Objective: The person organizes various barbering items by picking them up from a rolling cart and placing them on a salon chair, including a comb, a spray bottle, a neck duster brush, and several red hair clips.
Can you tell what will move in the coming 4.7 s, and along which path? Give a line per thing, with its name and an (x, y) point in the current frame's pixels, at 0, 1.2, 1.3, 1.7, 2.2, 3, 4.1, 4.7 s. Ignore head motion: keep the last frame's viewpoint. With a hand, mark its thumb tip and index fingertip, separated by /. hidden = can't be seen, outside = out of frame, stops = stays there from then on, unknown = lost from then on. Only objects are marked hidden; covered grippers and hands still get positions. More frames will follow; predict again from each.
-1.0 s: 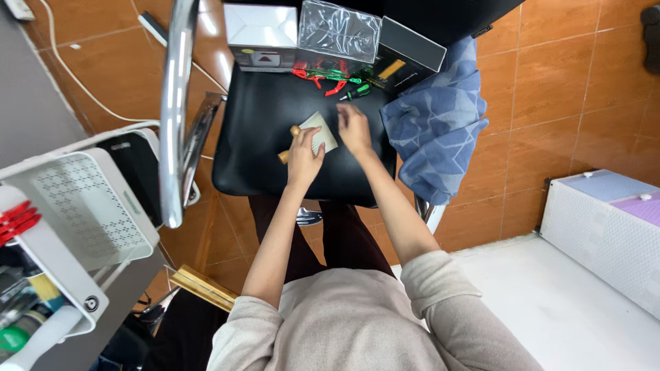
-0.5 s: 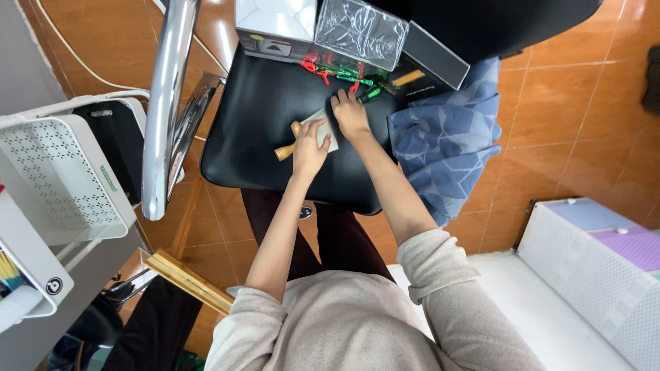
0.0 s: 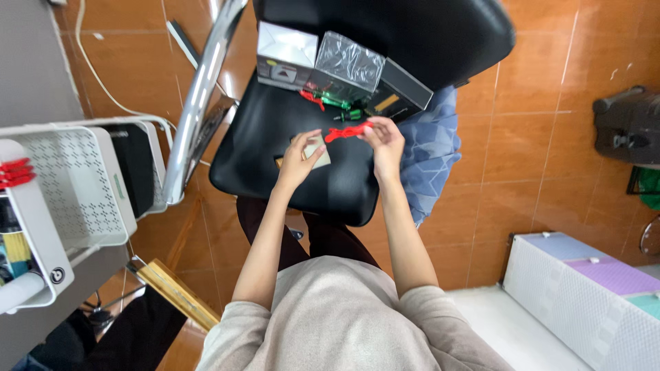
red hair clip: (349, 132) (114, 164) (94, 176) outside outside outside outside outside
left hand: (323, 149)/(319, 133) (67, 236)/(9, 195) (42, 235)/outside outside outside outside outside outside
right hand: (363, 130)/(366, 121) (117, 242)/(109, 200) (68, 259)/(45, 199) outside outside outside outside outside

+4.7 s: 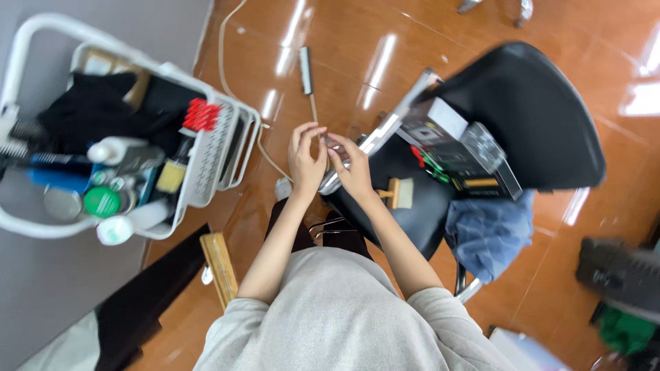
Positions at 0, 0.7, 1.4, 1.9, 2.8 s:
red hair clip: (418, 156) (418, 156) (433, 148) (441, 174) (390, 141)
left hand: (323, 141)/(322, 130) (469, 183)/(472, 175) (431, 176)/(430, 165) (442, 170)/(437, 163) (369, 139)/(367, 114)
right hand: (330, 151)/(330, 133) (460, 181)/(462, 177) (436, 157)/(438, 158) (449, 185)/(449, 184) (406, 161)/(419, 131)

